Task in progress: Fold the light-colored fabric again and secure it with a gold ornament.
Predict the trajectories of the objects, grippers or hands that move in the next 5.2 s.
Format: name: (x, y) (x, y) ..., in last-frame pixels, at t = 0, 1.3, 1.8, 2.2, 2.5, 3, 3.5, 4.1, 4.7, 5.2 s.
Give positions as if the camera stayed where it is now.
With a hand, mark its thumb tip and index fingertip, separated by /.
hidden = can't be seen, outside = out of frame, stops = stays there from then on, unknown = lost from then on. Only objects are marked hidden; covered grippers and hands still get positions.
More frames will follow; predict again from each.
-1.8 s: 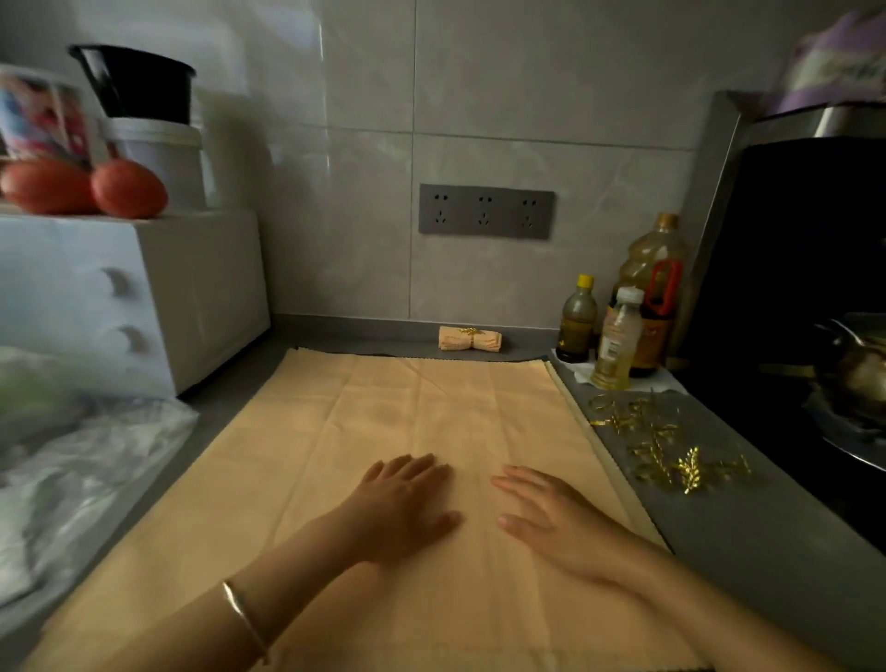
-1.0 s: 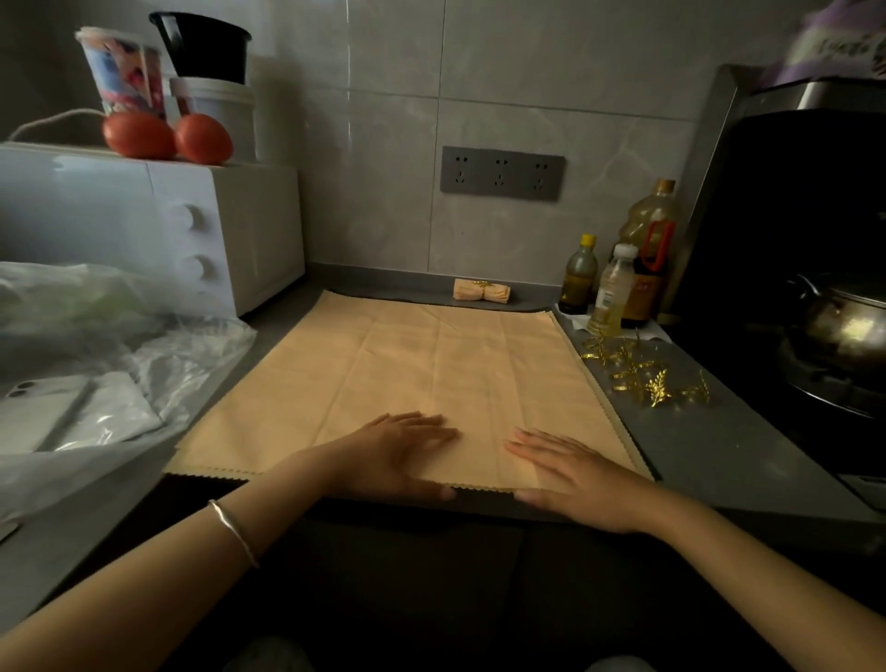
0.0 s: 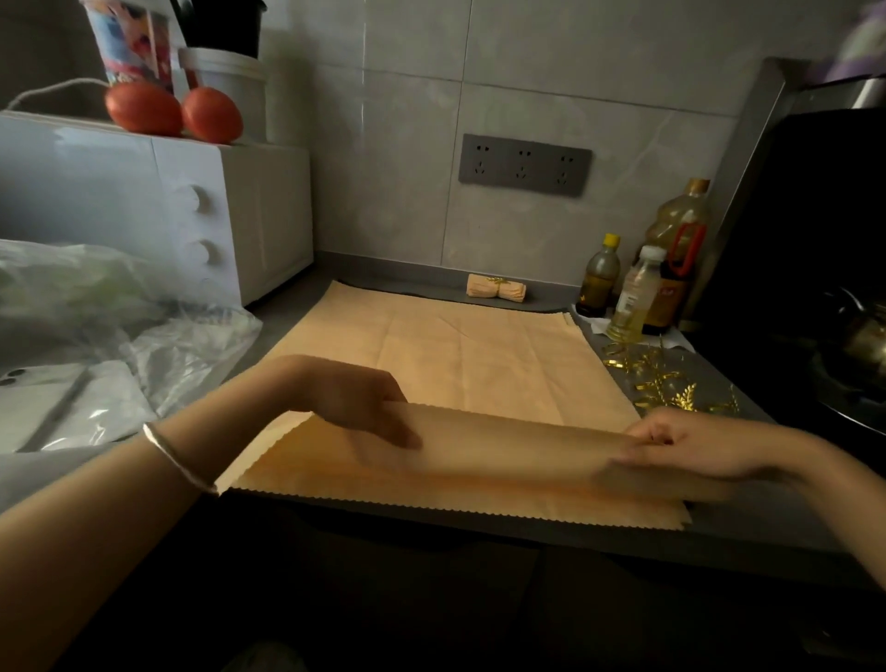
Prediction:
peach cloth napkin: (464, 409) (466, 389) (457, 379) (455, 383) (461, 382) (455, 381) (460, 379) (472, 381) (464, 404) (449, 396)
left hand: (422, 435)/(414, 445) (406, 324)/(402, 315) (454, 368)/(444, 348) (449, 375)/(444, 351) (439, 379)/(435, 353) (383, 371)/(377, 346) (438, 399)/(429, 369) (406, 374)/(409, 377) (404, 362)/(399, 363) (406, 354)/(410, 337)
right hand: (610, 455)/(598, 477) (529, 336)/(527, 340) (484, 338)/(481, 314) (455, 370)/(451, 348) (500, 376)/(502, 356) (570, 388)/(579, 370) (523, 424)/(510, 381) (555, 392)/(558, 409) (524, 375)/(530, 386) (517, 373)/(526, 375)

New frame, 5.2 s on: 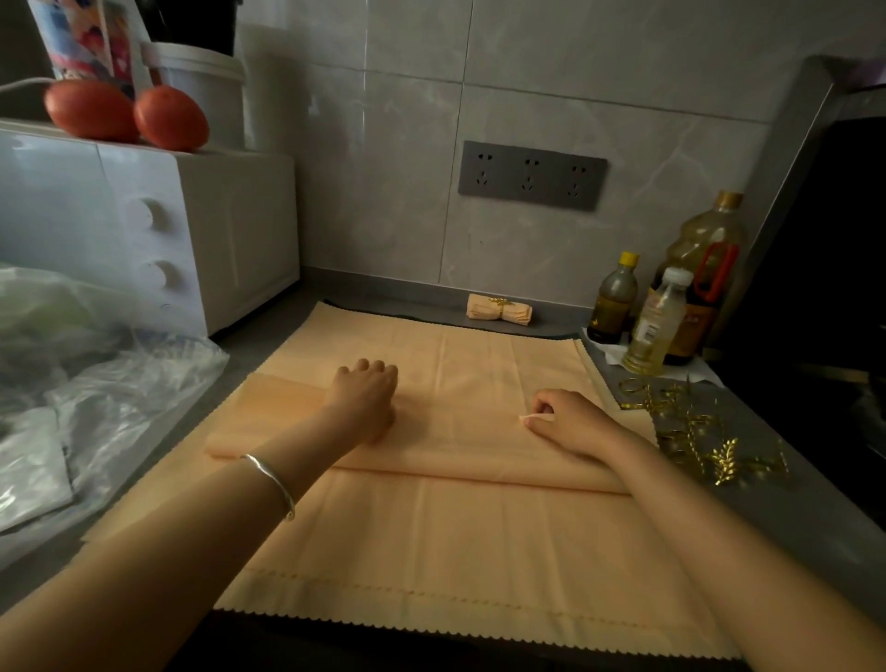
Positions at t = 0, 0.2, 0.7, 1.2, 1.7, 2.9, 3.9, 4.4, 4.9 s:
peach cloth napkin: (443, 441) (452, 444) (456, 445) (457, 447) (454, 443) (434, 440) (482, 468) (488, 492) (491, 430)
left hand: (392, 397)/(398, 375) (433, 415)/(457, 395) (457, 432)/(454, 399) (458, 433)/(456, 400) (457, 434)/(455, 400) (406, 400)/(410, 383) (443, 462)/(446, 423) (511, 451)/(532, 416) (497, 415)/(503, 419)
right hand: (522, 418)/(533, 422) (524, 416)/(517, 410) (478, 428)/(480, 399) (593, 438)/(602, 410) (478, 423)/(471, 395) (460, 419)/(453, 399) (536, 465)/(520, 458) (552, 546)/(516, 508) (548, 440)/(519, 443)

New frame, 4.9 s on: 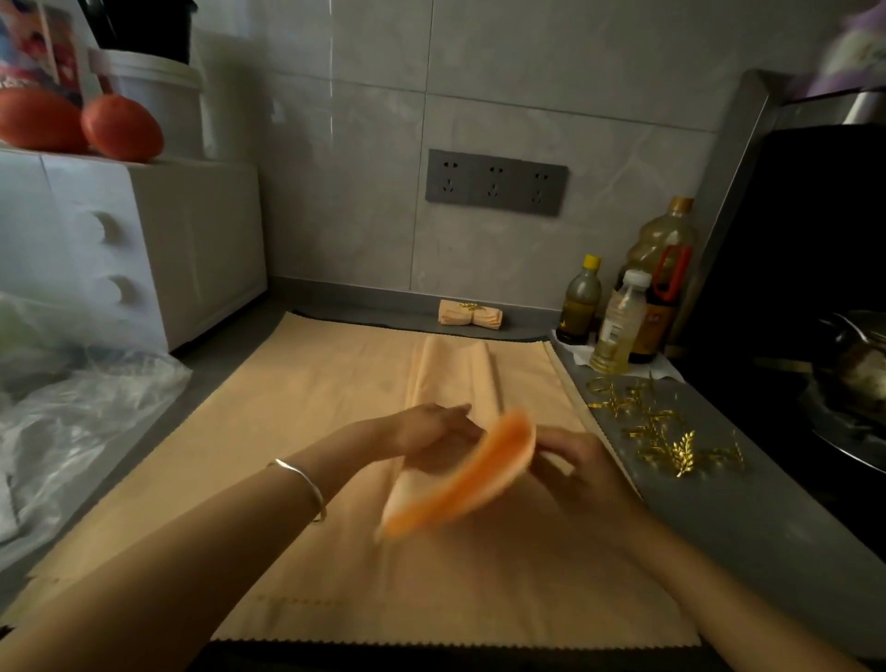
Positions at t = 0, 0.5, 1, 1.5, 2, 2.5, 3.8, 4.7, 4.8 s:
peach cloth napkin: (460, 436) (459, 391) (462, 410) (455, 407) (478, 434) (474, 437) (479, 465) (484, 426) (481, 414)
left hand: (467, 421)/(474, 424) (421, 370)/(422, 422) (433, 416)/(422, 431) (422, 424)/(410, 429) (440, 452)/(428, 465) (436, 457)/(424, 464) (459, 535)/(492, 483) (433, 445)/(423, 448) (432, 435)/(425, 440)
right hand: (513, 445)/(486, 449) (497, 340)/(486, 358) (497, 370)/(488, 381) (473, 386)/(486, 411) (515, 446)/(535, 468) (518, 448)/(530, 458) (540, 514)/(502, 465) (517, 446)/(521, 459) (517, 435)/(521, 450)

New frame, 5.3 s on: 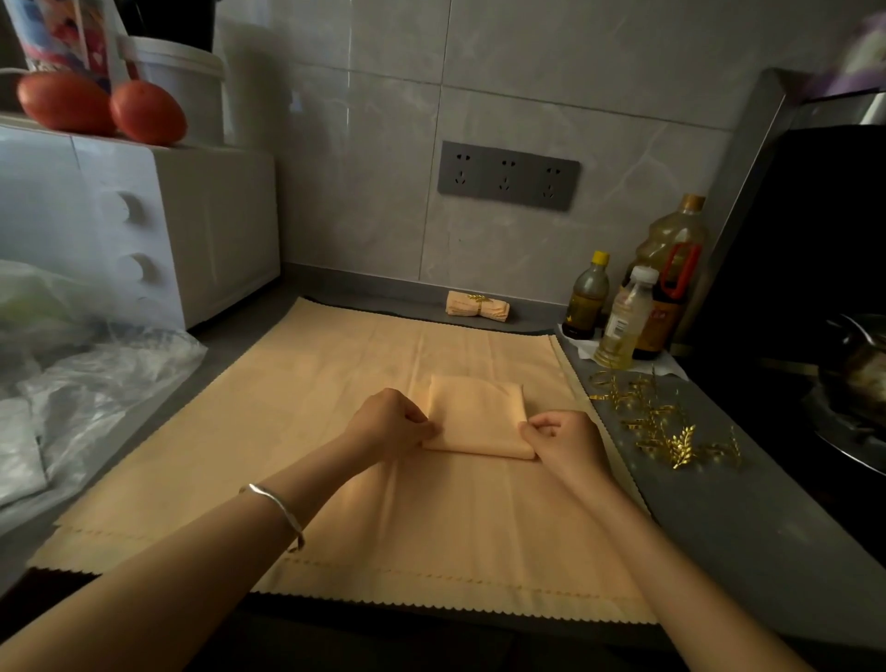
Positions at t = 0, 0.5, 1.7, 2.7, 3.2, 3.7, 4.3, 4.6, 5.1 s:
peach cloth napkin: (476, 417) (482, 421) (477, 428) (486, 438) (485, 429) (491, 433) stops
left hand: (433, 419)/(428, 430) (468, 418)/(482, 376) (461, 450)/(475, 406) (432, 448)/(443, 431) (445, 420)/(430, 437) (471, 443)/(499, 406) (487, 449)/(500, 413) (478, 444)/(502, 421) (467, 445)/(483, 421)
right hand: (519, 423)/(521, 424) (515, 430)/(523, 418) (490, 414)/(496, 388) (529, 467)/(521, 447) (522, 427)/(540, 436) (519, 428)/(537, 430) (511, 439)/(504, 403) (508, 442)/(501, 406) (509, 451)/(501, 434)

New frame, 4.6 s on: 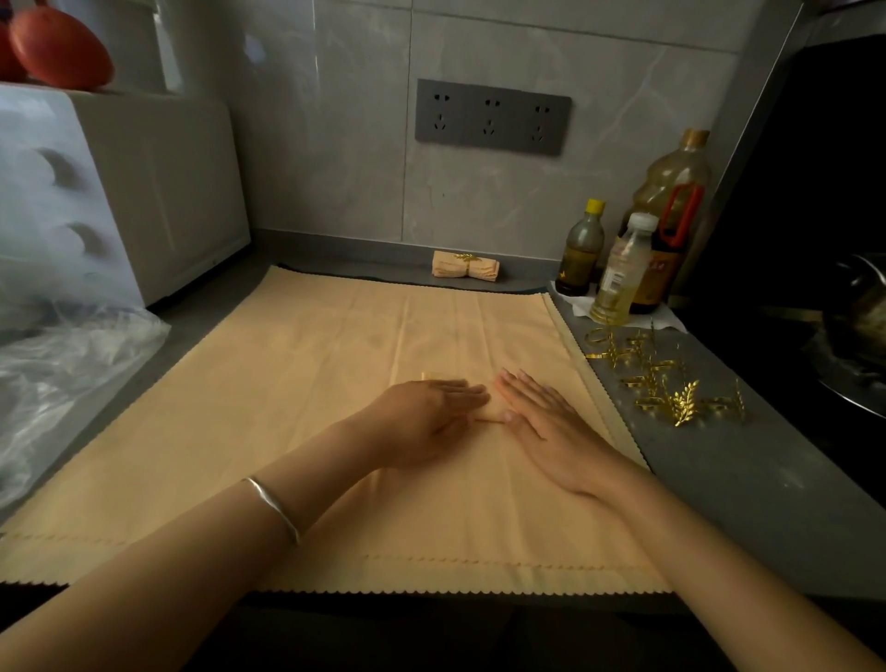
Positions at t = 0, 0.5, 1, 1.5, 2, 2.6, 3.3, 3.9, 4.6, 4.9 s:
peach cloth napkin: (485, 406) (482, 404) (484, 397) (478, 388) (481, 387) (493, 379) (546, 373) (561, 391) (456, 340) (470, 351)
gold leaf napkin ring: (651, 402) (651, 402) (651, 402) (651, 402) (651, 402) (651, 402) (654, 405) (656, 407) (513, 352) (514, 349)
left hand: (469, 414)/(494, 388) (459, 415)/(474, 388) (449, 401)/(450, 387) (449, 370)/(442, 374) (453, 376)/(499, 363) (500, 383)/(498, 360) (564, 378)/(553, 347) (578, 397)/(566, 368) (476, 346)/(464, 325) (483, 358)/(480, 337)
right hand: (501, 409)/(493, 371) (504, 419)/(494, 401) (517, 412)/(510, 400) (517, 380)/(523, 375) (513, 375)/(517, 375) (512, 392)/(512, 370) (600, 378)/(603, 355) (636, 402)/(654, 385) (499, 363)/(506, 332) (491, 357)/(499, 335)

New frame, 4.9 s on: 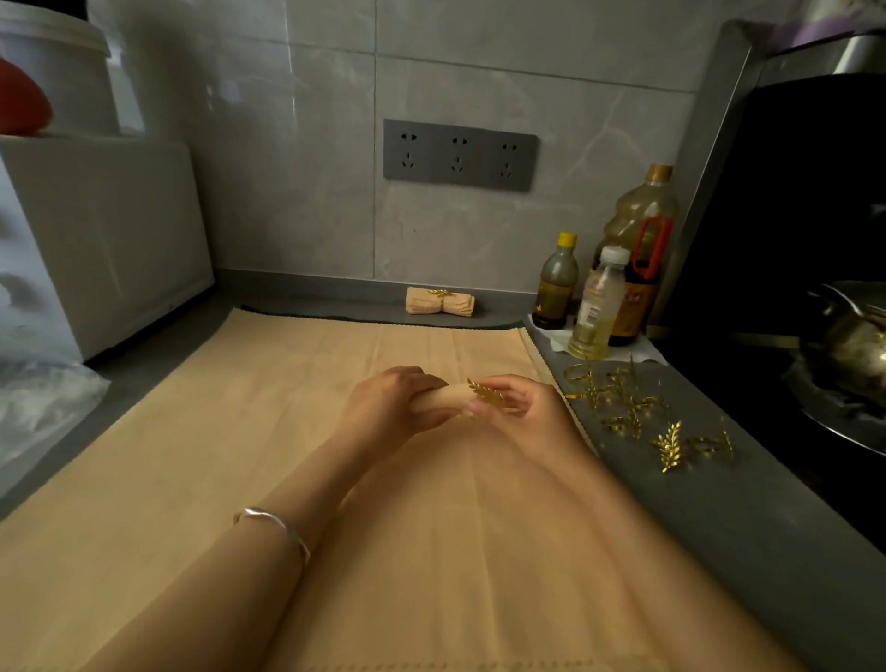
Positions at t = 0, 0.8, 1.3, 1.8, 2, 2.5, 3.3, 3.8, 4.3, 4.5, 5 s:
peach cloth napkin: (440, 399) (437, 405) (446, 414) (454, 413) (460, 414) (465, 423) (463, 419) (461, 417) (465, 420) (464, 419) (460, 371)
gold leaf napkin ring: (487, 396) (453, 396) (455, 415) (448, 413) (443, 411) (467, 422) (470, 413) (463, 407) (460, 409) (459, 409) (459, 359)
left hand: (455, 407)/(452, 382) (452, 415)/(446, 395) (457, 426)/(468, 398) (456, 428)/(456, 396) (450, 428)/(450, 392) (446, 447)/(444, 392) (446, 443)/(442, 392) (440, 425)/(428, 385) (472, 435)/(461, 401) (472, 437)/(463, 398) (411, 361)/(406, 349)
right hand: (464, 405)/(471, 381) (470, 404)/(467, 378) (469, 423)/(470, 401) (480, 424)/(482, 397) (491, 424)/(491, 398) (470, 446)/(467, 393) (461, 433)/(467, 385) (491, 429)/(494, 391) (487, 437)/(492, 406) (485, 436)/(492, 405) (492, 386)/(507, 360)

